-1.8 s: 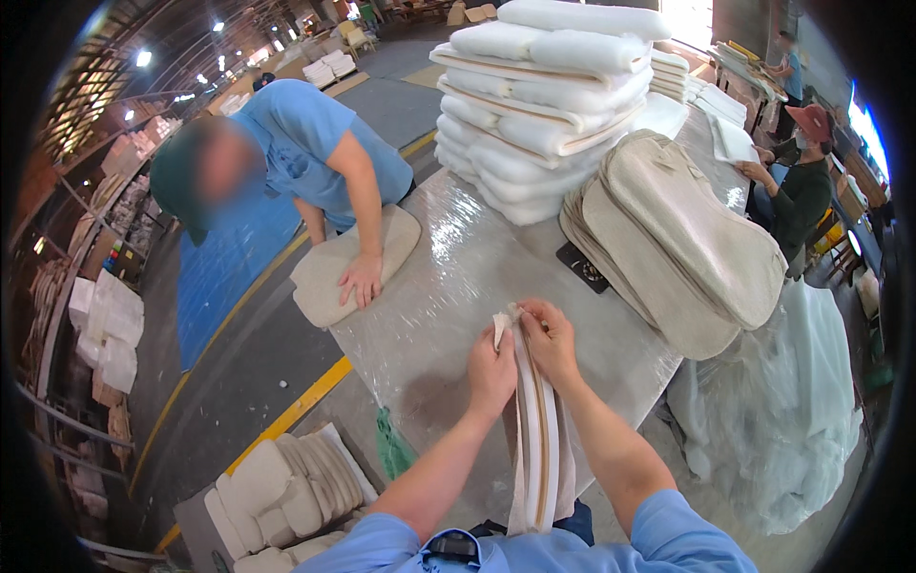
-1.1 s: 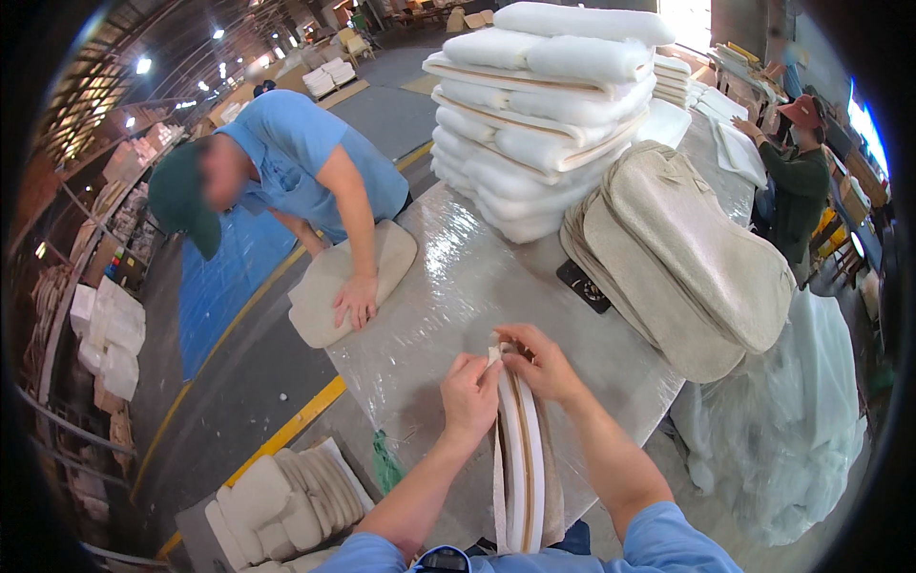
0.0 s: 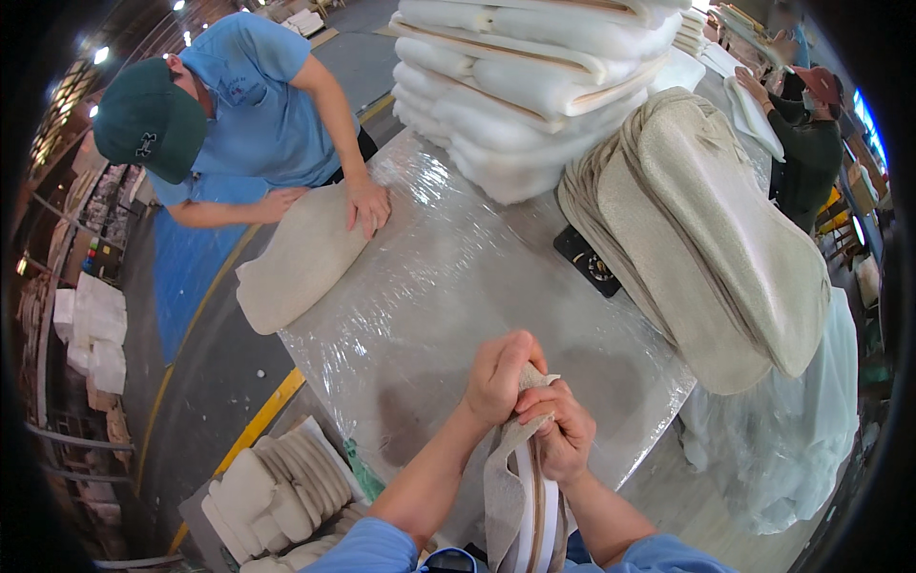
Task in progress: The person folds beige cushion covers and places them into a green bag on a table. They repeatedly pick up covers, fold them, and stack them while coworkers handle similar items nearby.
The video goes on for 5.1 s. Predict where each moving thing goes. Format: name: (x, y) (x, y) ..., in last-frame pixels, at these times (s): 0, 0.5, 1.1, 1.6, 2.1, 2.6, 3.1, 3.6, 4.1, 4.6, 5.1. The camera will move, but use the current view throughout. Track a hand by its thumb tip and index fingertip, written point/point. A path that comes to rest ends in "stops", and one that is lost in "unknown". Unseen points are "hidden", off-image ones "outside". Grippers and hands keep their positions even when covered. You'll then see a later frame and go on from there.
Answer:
beige covered cushion: (527, 484) (517, 454) (509, 457) (527, 459) (534, 461) (528, 461) (504, 482) (463, 551) (455, 546) (496, 503) (543, 516)
left hand: (513, 332)/(538, 366) (464, 294)/(477, 277) (468, 292)/(476, 276) (502, 387)/(490, 346) (467, 330)/(494, 318) (522, 349)/(541, 376) (493, 382)/(522, 397) (275, 477)/(302, 489) (285, 477)/(327, 483) (360, 528)/(375, 517) outside/(494, 548)
right hand: (530, 420)/(520, 418) (552, 230)/(511, 225) (514, 310)/(503, 251) (510, 376)/(503, 359) (568, 345)/(541, 338) (545, 300)/(496, 323) (531, 412)/(504, 410) (506, 520)/(486, 517) (530, 503)/(515, 494) (642, 442)/(609, 429) (624, 437)/(621, 414)

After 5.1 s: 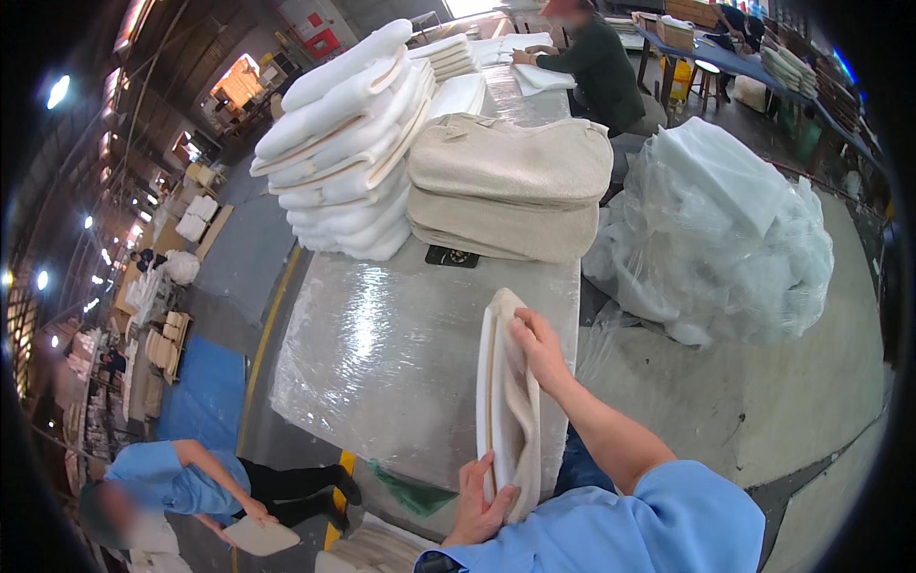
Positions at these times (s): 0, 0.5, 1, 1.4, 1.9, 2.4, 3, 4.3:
beige covered cushion: (507, 408) (531, 399) (538, 392) (530, 393) (552, 395) (551, 392) (545, 370) (522, 363)
left hand: (505, 484)/(490, 455) (519, 306)/(522, 283) (533, 300)/(546, 304) (509, 297)/(519, 288) (525, 308)/(524, 301) (512, 354)/(523, 357) (516, 303)/(536, 318) (495, 264)/(514, 264)
right hand: (519, 320)/(518, 314) (545, 308)/(552, 313) (540, 326)/(542, 326) (526, 319)/(539, 285) (546, 290)/(561, 283) (548, 295)/(569, 302) (539, 292)/(554, 307) (506, 294)/(519, 303)

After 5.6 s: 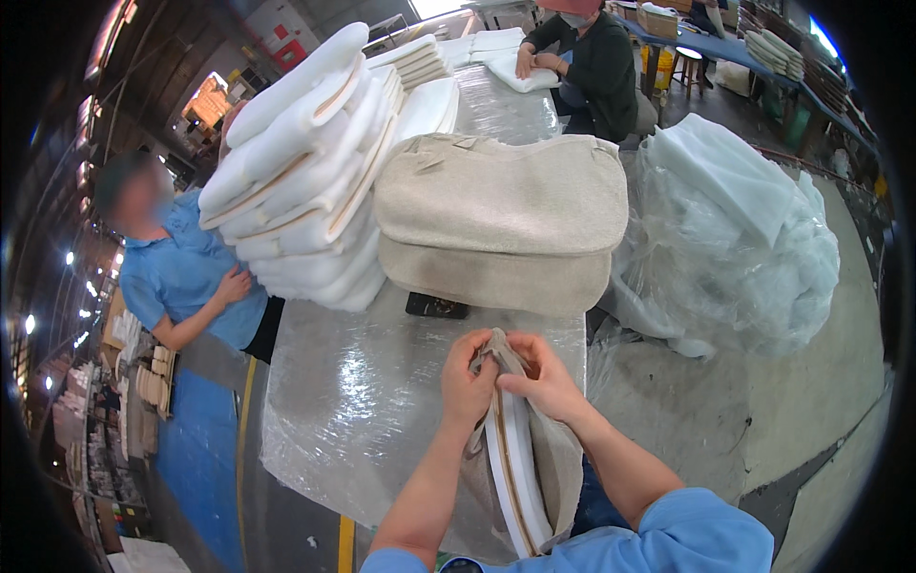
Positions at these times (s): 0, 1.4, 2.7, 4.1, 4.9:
beige covered cushion: (518, 451) (536, 435) (446, 519) (438, 515) (527, 542)
left hand: (490, 355)/(488, 334) (458, 542)/(471, 529) (339, 481)/(346, 467) (393, 511)/(405, 501) (536, 499)/(527, 497)
right hand: (510, 367)/(509, 339) (505, 305)/(504, 316) (553, 526)/(551, 527) (451, 528)/(456, 487) (589, 471)/(580, 459)

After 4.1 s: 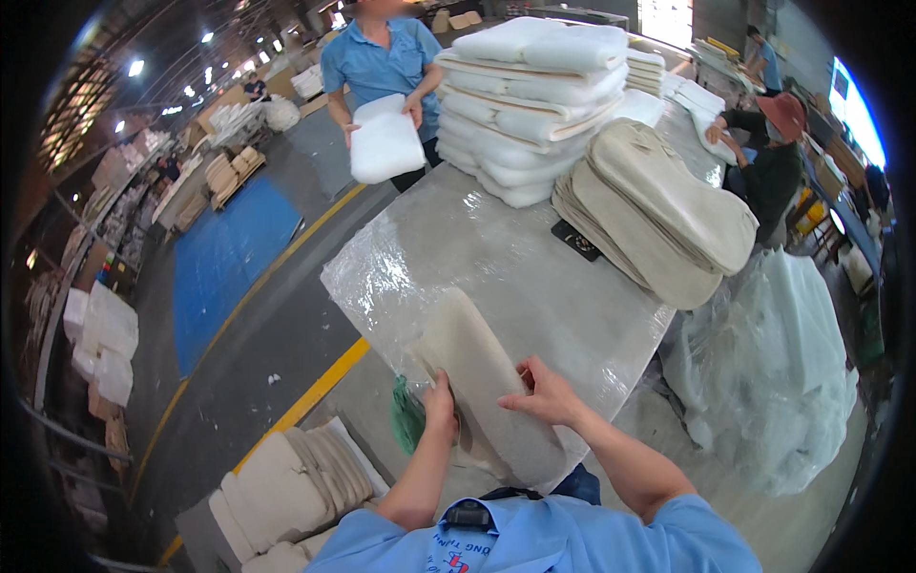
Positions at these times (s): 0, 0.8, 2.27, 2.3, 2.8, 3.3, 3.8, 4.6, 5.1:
beige covered cushion: (484, 390) (524, 464) (524, 451) (526, 447) (516, 405) (517, 407) (528, 403) (547, 404) (487, 462)
left hand: (443, 365)/(451, 368) (557, 433)/(546, 430) (471, 414)/(468, 403) (456, 423)/(455, 409) (437, 412)/(440, 399) (481, 416)/(471, 387) (457, 431)/(425, 389) (480, 478)/(451, 456) (387, 546)/(361, 528)
right hand: (504, 399)/(522, 371) (631, 419)/(624, 410) (593, 408)/(594, 402) (603, 421)/(602, 411) (596, 364)/(598, 372) (551, 406)/(555, 371) (607, 367)/(599, 358) (631, 341)/(618, 341) (554, 479)/(515, 457)

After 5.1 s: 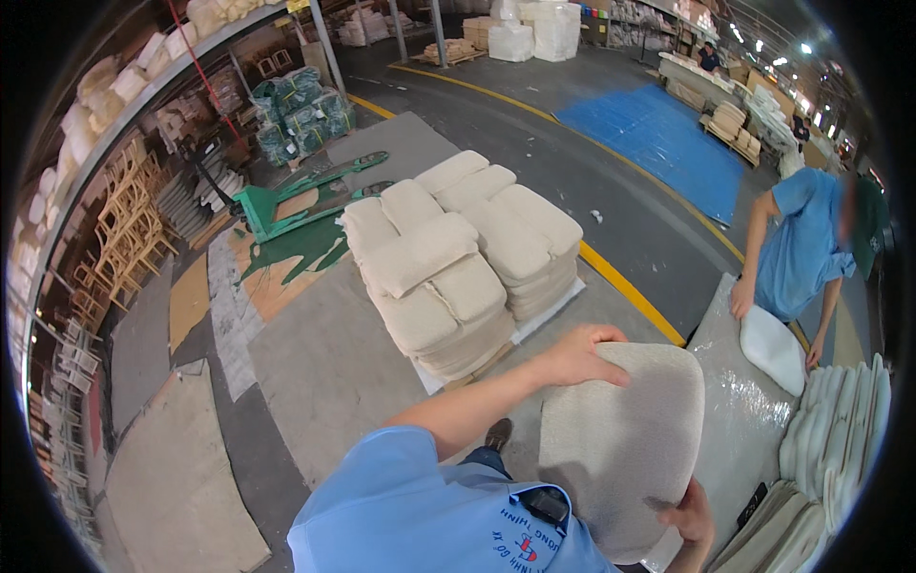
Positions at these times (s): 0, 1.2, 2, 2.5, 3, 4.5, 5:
beige covered cushion: (623, 447) (456, 304) (456, 304) (451, 296) (445, 289) (485, 297) (485, 297)
left hand: (621, 376)/(626, 348) (370, 339)/(370, 347) (402, 303)/(401, 319) (387, 270)/(371, 271) (386, 273)/(370, 273) (592, 487)/(587, 482) (631, 456)/(618, 451)
right hand: (668, 510)/(664, 475) (480, 392)/(481, 400) (489, 416)/(490, 422) (457, 320)/(474, 329) (446, 327)/(477, 331) outside unknown

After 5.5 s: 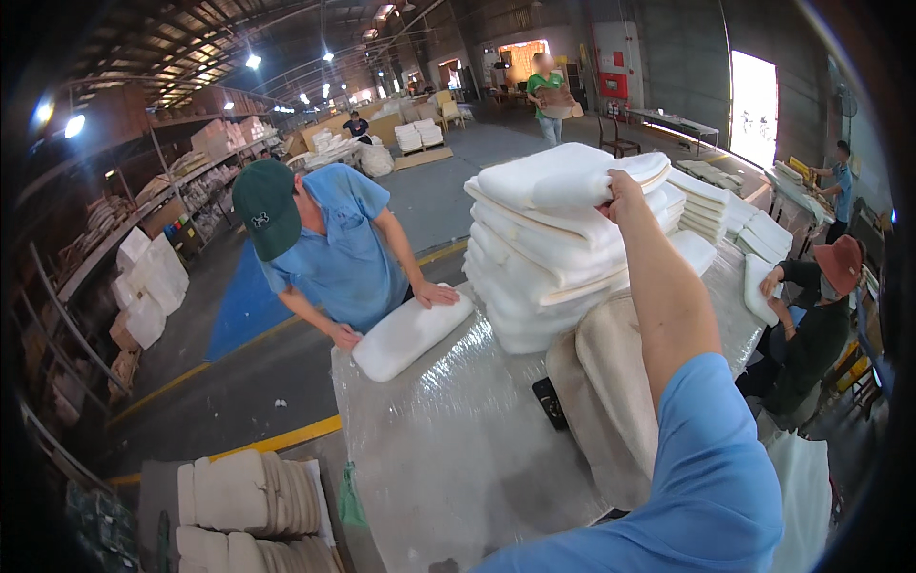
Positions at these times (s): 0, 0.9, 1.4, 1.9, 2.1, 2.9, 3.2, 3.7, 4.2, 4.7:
white foam pad: (580, 182) (431, 475) (432, 513) (435, 513) (435, 513) (439, 529) (447, 563) (447, 563) (441, 564) (450, 572)
left hand: (417, 561)/(422, 563) (382, 524)/(383, 503) (387, 542)/(392, 528) (352, 534)/(359, 536) (349, 526)/(357, 527) (332, 519)/(344, 522) (341, 547)/(349, 548) (443, 567)/(438, 550) (444, 566)/(443, 561) (441, 569)/(445, 563)
right hand: (603, 163)/(599, 170) (406, 531)/(429, 515) (429, 543)/(438, 532) (506, 572)/(513, 569) (557, 552)/(568, 554) (559, 484)/(539, 485) (567, 526)/(541, 532) (561, 531)/(548, 532) outside/(456, 558) (478, 543)/(478, 531)

